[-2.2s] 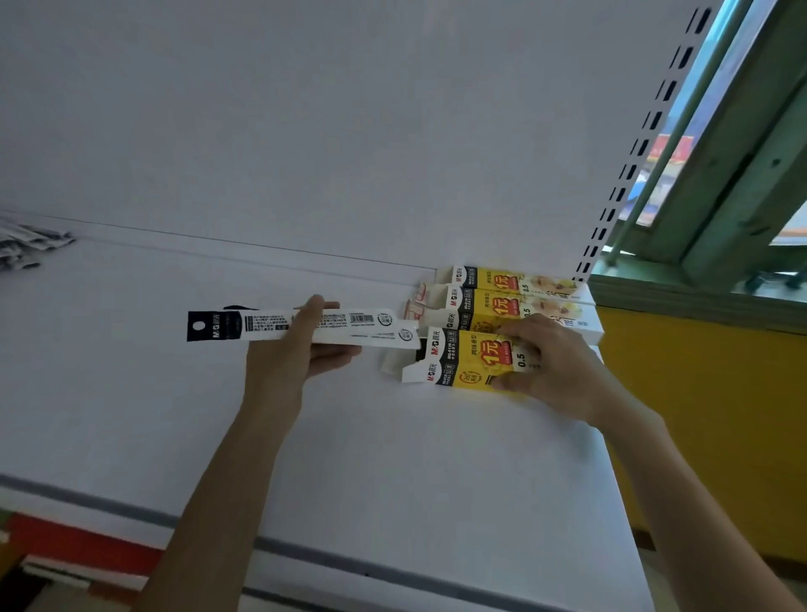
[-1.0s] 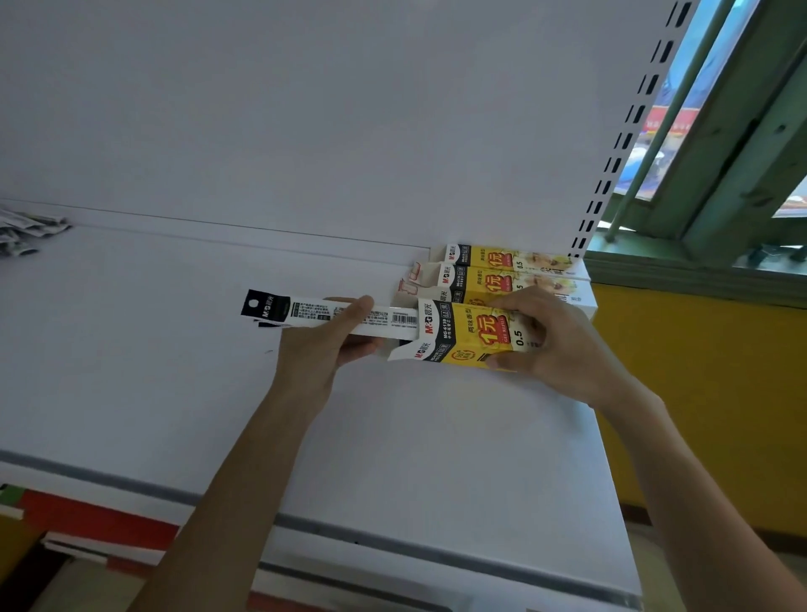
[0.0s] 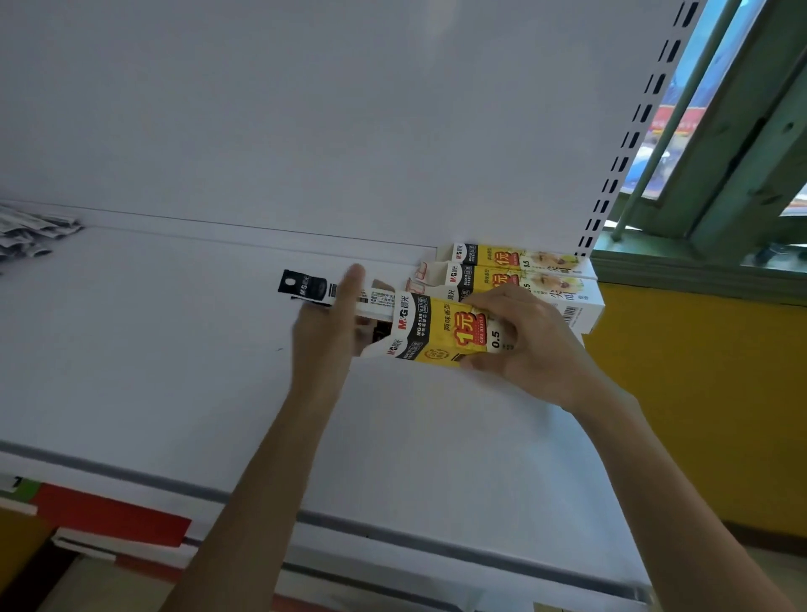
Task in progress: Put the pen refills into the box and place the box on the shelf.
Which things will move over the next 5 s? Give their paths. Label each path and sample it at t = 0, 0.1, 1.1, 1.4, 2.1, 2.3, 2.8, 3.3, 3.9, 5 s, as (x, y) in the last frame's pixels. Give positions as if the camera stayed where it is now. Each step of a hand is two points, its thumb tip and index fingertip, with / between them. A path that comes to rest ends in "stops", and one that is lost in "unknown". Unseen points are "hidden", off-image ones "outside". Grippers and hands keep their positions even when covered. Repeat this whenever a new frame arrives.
yellow and white refill box: (469, 332) (482, 333) (485, 350) (490, 341) (503, 333) (511, 331) stops
left hand: (347, 268)/(365, 289) (316, 271)/(329, 286) (425, 343)/(440, 335) (411, 324)/(428, 317) (386, 308)/(391, 320) (244, 341)/(235, 313) outside outside outside outside
right hand: (461, 361)/(460, 295) (471, 358)/(470, 293) (472, 371)/(468, 310) (479, 359)/(480, 296) (478, 338)/(480, 281) (311, 301)/(302, 239) outside outside outside outside

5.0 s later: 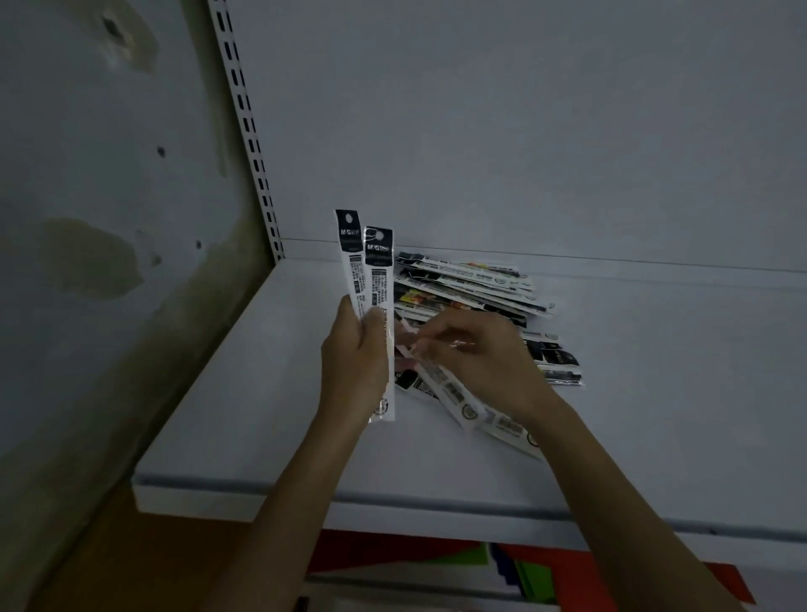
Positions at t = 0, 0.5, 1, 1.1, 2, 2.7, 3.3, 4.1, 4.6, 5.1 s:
bunch of packaged pen refills: (373, 315) (355, 310) (468, 299) (541, 307) outside outside outside outside outside outside
left hand: (372, 304)/(383, 291) (351, 293)/(371, 302) (471, 280)/(492, 285) (544, 287)/(566, 305) outside outside outside outside outside outside
right hand: (417, 341)/(412, 343) (424, 356)/(432, 347) (507, 322)/(506, 295) (633, 316)/(641, 287) outside outside outside outside outside outside

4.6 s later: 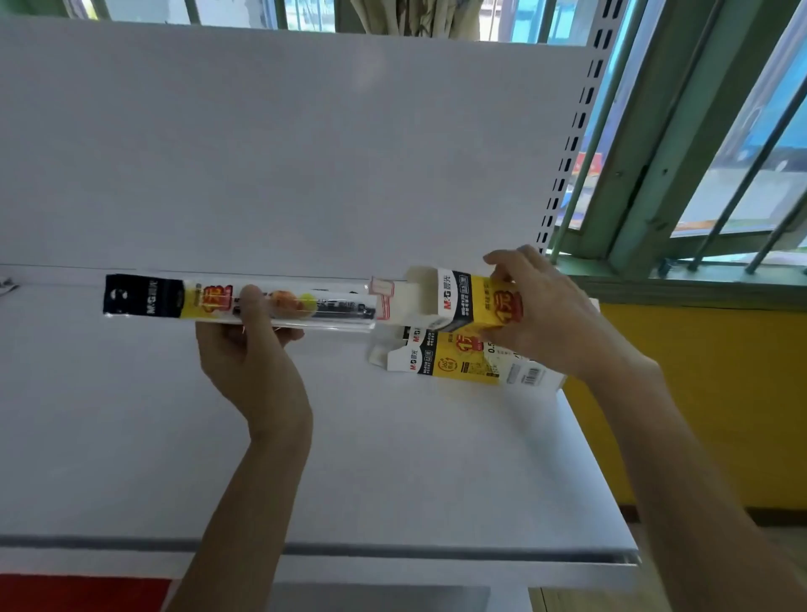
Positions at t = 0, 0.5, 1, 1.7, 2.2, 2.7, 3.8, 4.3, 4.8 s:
yellow and white refill box: (504, 303) (478, 396) (485, 391) (492, 388) hidden hidden hidden hidden hidden
bunch of packaged pen refills: (240, 300) (364, 383) (390, 401) hidden hidden hidden hidden hidden hidden
left hand: (245, 286)/(244, 285) (355, 356)/(360, 378) (349, 368)/(360, 373) (360, 406)/(354, 391) outside outside outside outside outside
right hand: (475, 329)/(476, 261) (435, 422)/(431, 347) (451, 423)/(439, 347) (444, 402)/(430, 338) outside outside outside outside outside

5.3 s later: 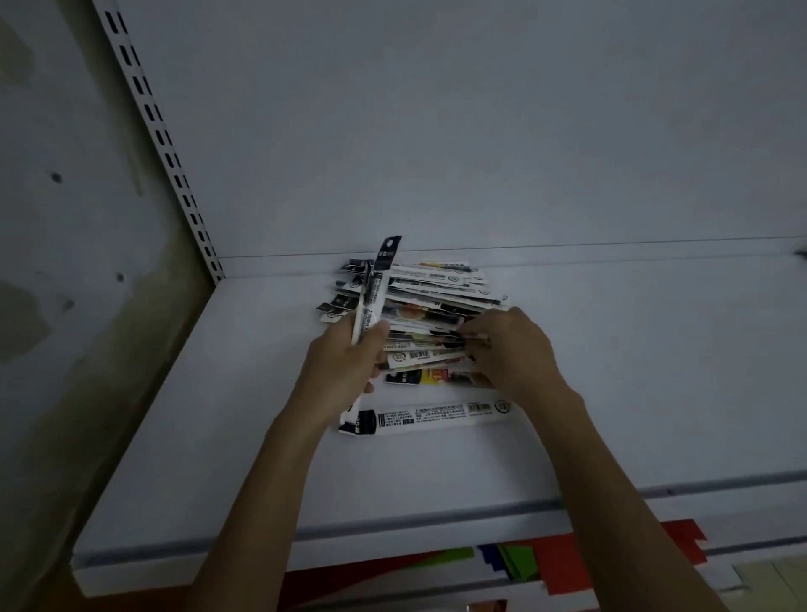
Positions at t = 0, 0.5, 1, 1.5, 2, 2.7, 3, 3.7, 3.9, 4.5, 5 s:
bunch of packaged pen refills: (369, 322) (358, 298) (363, 312) (392, 309) (629, 333) outside outside outside outside outside outside
left hand: (383, 316)/(389, 326) (362, 294)/(376, 308) (392, 327)/(367, 332) (397, 317)/(388, 345) (668, 353)/(672, 360) outside outside outside outside outside outside
right hand: (477, 341)/(457, 326) (451, 335)/(442, 330) (454, 355)/(452, 353) (443, 295)/(453, 246) (796, 379)/outside outside outside outside outside outside outside

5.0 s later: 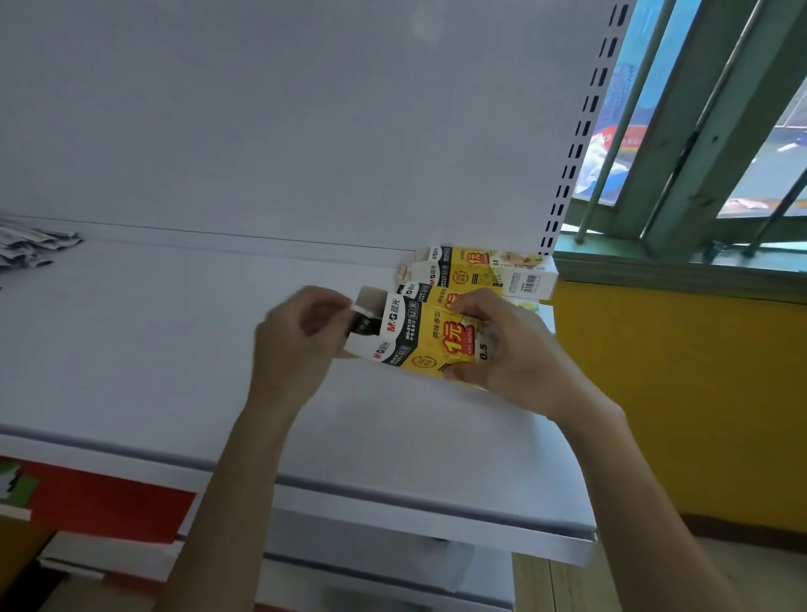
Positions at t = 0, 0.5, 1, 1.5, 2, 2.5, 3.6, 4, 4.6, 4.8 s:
yellow and white refill box: (460, 338) (479, 351) hidden hidden hidden hidden hidden hidden (467, 352) (467, 352)
bunch of packaged pen refills: hidden hidden hidden hidden hidden outside outside outside outside (42, 417)
left hand: (339, 307)/(352, 300) (343, 334)/(348, 317) outside outside outside outside outside outside outside (26, 402)/(51, 446)
right hand: (439, 377)/(448, 312) (449, 359)/(437, 296) outside outside outside outside outside outside (33, 465)/(93, 437) outside/(182, 604)

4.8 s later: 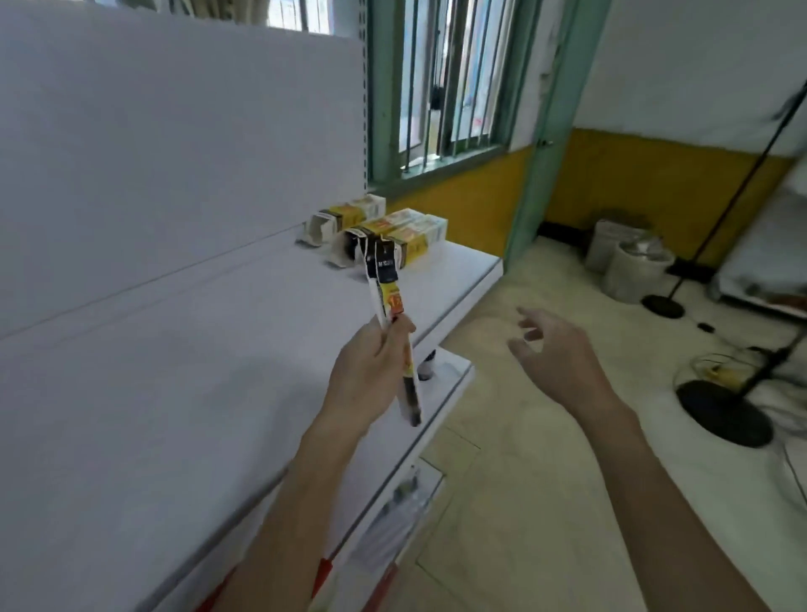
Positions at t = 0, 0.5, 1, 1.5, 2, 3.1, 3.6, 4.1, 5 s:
yellow and white refill box: (412, 240) (412, 240) (412, 240) (419, 240) (422, 228) (435, 221) (437, 225) (442, 224) hidden
bunch of packaged pen refills: (396, 328) (438, 251) (343, 224) (361, 256) (390, 227) hidden hidden hidden hidden
left hand: (399, 311)/(413, 336) (443, 236)/(447, 252) (340, 212)/(348, 220) (362, 237)/(346, 250) (380, 216)/(395, 221) (412, 223)/(419, 226) (405, 249)/(401, 248) (376, 280)/(354, 275) unknown
right hand: (510, 334)/(515, 299) (474, 254)/(472, 231) (412, 219)/(405, 220) (427, 248)/(402, 223) (432, 245)/(409, 217) (437, 238)/(418, 212) (437, 239)/(415, 213) (399, 245)/(373, 221) unknown

